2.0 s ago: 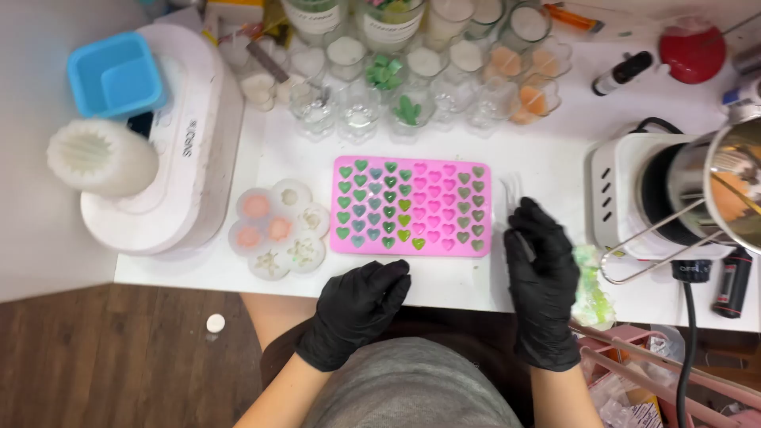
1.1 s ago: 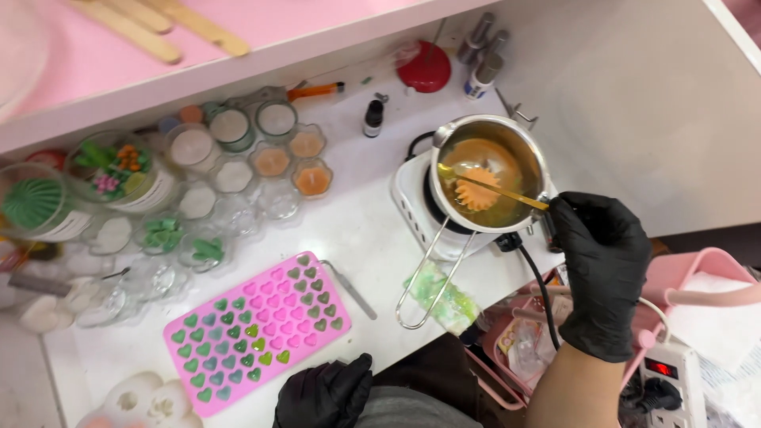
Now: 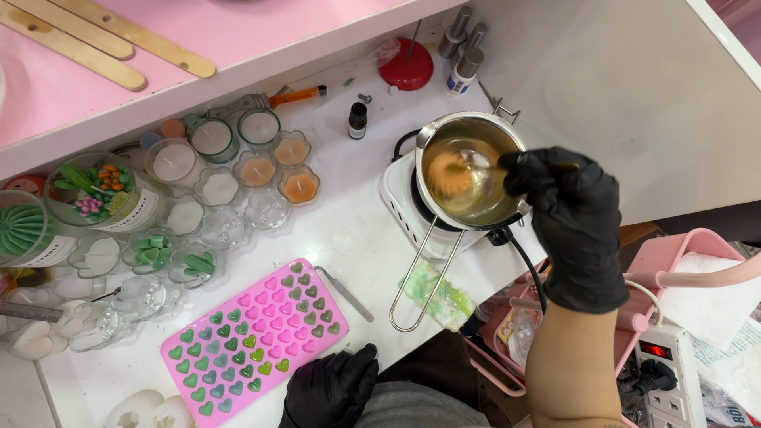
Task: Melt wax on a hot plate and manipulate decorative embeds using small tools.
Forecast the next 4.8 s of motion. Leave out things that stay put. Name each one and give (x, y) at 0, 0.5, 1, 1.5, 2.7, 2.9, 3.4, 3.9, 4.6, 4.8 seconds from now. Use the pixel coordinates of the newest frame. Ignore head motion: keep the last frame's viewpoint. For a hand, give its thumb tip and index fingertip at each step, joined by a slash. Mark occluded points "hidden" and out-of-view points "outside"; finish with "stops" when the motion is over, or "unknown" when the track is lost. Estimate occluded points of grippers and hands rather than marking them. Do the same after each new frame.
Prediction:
long gold spoon: (523, 166) (516, 165) (558, 164) (545, 181) (509, 172) (510, 178) (517, 175) (543, 173) (499, 182) (500, 186)
orange ribbed wax piece: (449, 174) (450, 188) (448, 178) (453, 189) (456, 175) (450, 194) (481, 180) (470, 189) (449, 183) (451, 197)
right hand: (538, 174)/(531, 161) (536, 171)/(522, 156) (578, 174)/(580, 161) (559, 180)/(563, 173) (539, 174)/(526, 166) (540, 187)/(519, 176) (537, 177)/(523, 158) (567, 173)/(553, 166) (523, 180)/(510, 170) (528, 183)/(511, 176)

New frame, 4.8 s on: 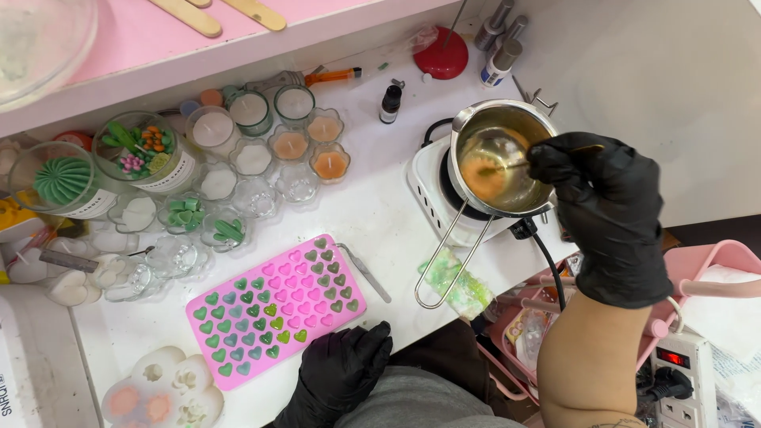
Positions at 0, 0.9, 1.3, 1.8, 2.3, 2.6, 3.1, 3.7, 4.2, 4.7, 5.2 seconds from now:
long gold spoon: (540, 160) (547, 148) (593, 150) (575, 158) (546, 157) (542, 164) (545, 156) (544, 149) (577, 154) (553, 159) (541, 153)
orange ribbed wax piece: (483, 175) (473, 152) (475, 165) (480, 171) (487, 168) (484, 179) (488, 180) (471, 153) (479, 159) (495, 171) (477, 170)
right hand: (561, 166)/(544, 158) (558, 153)/(548, 150) (619, 159)/(593, 147) (590, 164)/(577, 151) (551, 157)/(544, 153) (557, 170)/(540, 164) (556, 162)/(539, 152) (555, 156)/(540, 150) (576, 153)/(574, 152) (557, 165)/(549, 157) (547, 161)/(534, 159)

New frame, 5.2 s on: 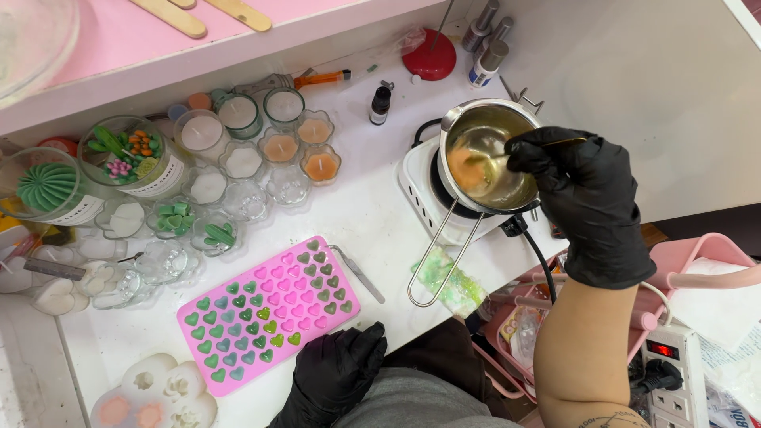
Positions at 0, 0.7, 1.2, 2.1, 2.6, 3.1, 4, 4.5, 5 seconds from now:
steel melting pot with wire handle: (495, 156) (495, 156) (495, 156) (507, 163) (508, 168) (506, 166) (488, 156) (501, 155) (501, 155)
long gold spoon: (528, 151) (551, 147) (598, 161) (599, 206) (570, 206) (569, 179) (560, 172) stops
orange ribbed wax piece: (467, 169) (469, 156) (472, 179) (494, 182) (496, 191) (507, 177) (473, 176) (480, 170) (486, 170)
left hand: (380, 349)/(379, 329) (379, 348)/(379, 328) (384, 278)/(386, 245) (478, 270)/(490, 259) (480, 273)/(482, 257) (475, 272)/(488, 261) (459, 254)/(481, 257) (424, 284)/(435, 284) (433, 318)/(436, 309)
right hand: (534, 158)/(521, 156) (548, 150)/(538, 147) (620, 159)/(616, 157) (625, 205)/(617, 205) (596, 200)/(581, 199) (607, 175)/(594, 172) (561, 181)/(568, 178) (556, 172)/(558, 174) (568, 174)/(562, 172)

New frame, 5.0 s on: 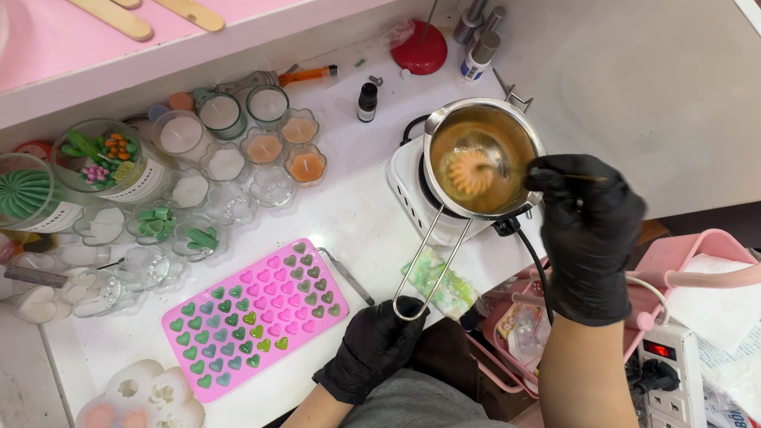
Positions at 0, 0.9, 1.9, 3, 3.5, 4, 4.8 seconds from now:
steel melting pot with wire handle: (483, 158) (478, 161) (493, 174) (473, 165) (355, 193) (60, 290) (57, 298)
long gold spoon: (541, 175) (529, 189) (558, 184) (535, 181) (493, 202) (359, 237) (312, 241)
orange ribbed wax piece: (470, 171) (468, 160) (495, 161) (452, 182) (354, 206) (117, 296) (111, 302)
left hand: (420, 322)/(423, 313) (448, 269)/(460, 268) (453, 283)/(453, 270) (439, 274)/(453, 270) (337, 338)/(352, 319) outside/(177, 403) outside/(167, 416)
right hand: (552, 176)/(545, 174) (549, 194)/(550, 181) (584, 175)/(577, 177) (578, 167)/(558, 167) (546, 179)/(528, 180) (384, 218)/(375, 219) (332, 237)/(327, 227)

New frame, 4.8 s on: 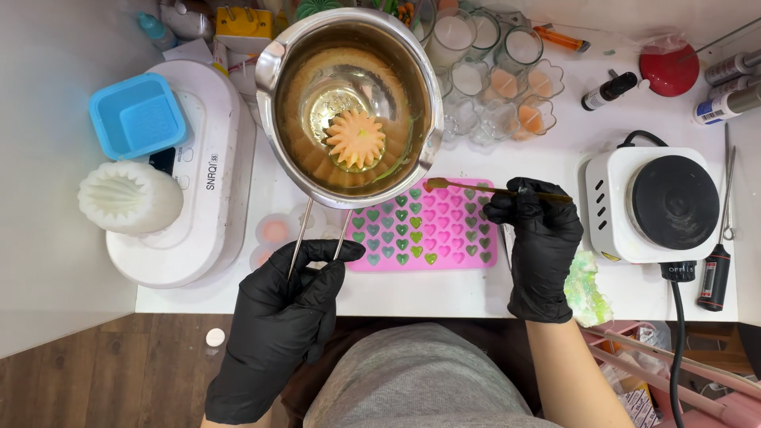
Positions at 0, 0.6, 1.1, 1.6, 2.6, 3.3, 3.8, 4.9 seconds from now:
steel melting pot with wire handle: (351, 108) (395, 136) (414, 144) (416, 152) (419, 164) (349, 148) (342, 145) (399, 156)
long gold spoon: (498, 190) (512, 176) (503, 188) (531, 203) (497, 187) (505, 184) (501, 186) (468, 206)
orange ribbed wax piece: (356, 139) (386, 160) (402, 131) (412, 185) (420, 147) (357, 163) (350, 167) (399, 165)
left hand: (337, 267)/(353, 252) (365, 286)/(382, 263) (379, 299)/(387, 271) (377, 305)/(389, 283) (377, 307)/(380, 276) (336, 291)/(340, 268) (330, 290)/(337, 265) (368, 300)/(372, 272)
right hand: (523, 196)/(521, 186) (567, 177)/(547, 169) (528, 195)/(521, 182) (548, 201)/(536, 198) (528, 189)/(521, 179) (550, 178)/(536, 173) (531, 187)/(526, 180) (492, 211)/(487, 196)

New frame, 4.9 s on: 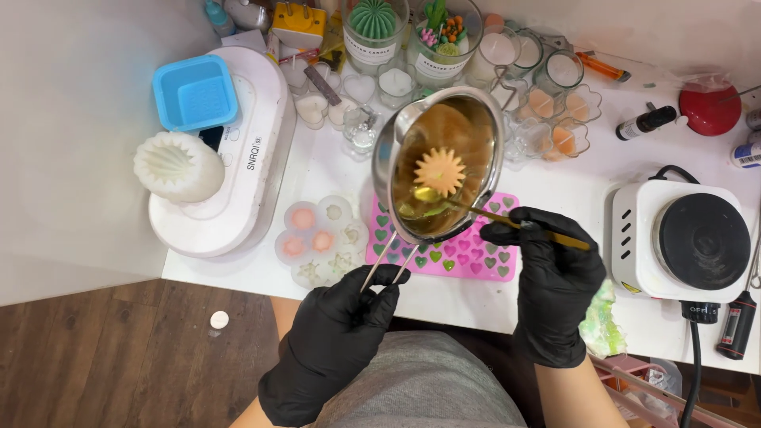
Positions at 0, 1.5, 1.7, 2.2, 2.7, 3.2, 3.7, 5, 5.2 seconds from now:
steel melting pot with wire handle: (441, 164) (383, 155) (369, 147) (378, 152) (388, 155) (439, 174) (444, 180) (395, 160) (394, 161)
long gold spoon: (502, 220) (527, 214) (524, 216) (518, 218) (526, 208) (497, 231) (509, 215) (521, 218) (518, 221)
orange ribbed wax piece: (440, 172) (394, 166) (381, 160) (389, 165) (397, 168) (443, 174) (447, 168) (401, 172) (401, 171)
left hand: (393, 298)/(400, 272) (358, 290)/(360, 267) (349, 285)/(354, 262) (355, 286)/(359, 265) (361, 287)/(365, 267) (389, 305)/(392, 274) (392, 304)/(391, 271) (363, 287)/(364, 265) (363, 287)/(364, 265)
right hand: (526, 228)/(521, 213) (571, 216)/(558, 208) (563, 222)/(551, 214) (544, 229)/(541, 217) (563, 216)/(551, 207) (511, 245)/(513, 225) (541, 223)/(532, 211) (544, 227)/(541, 217) (534, 231)/(533, 217)

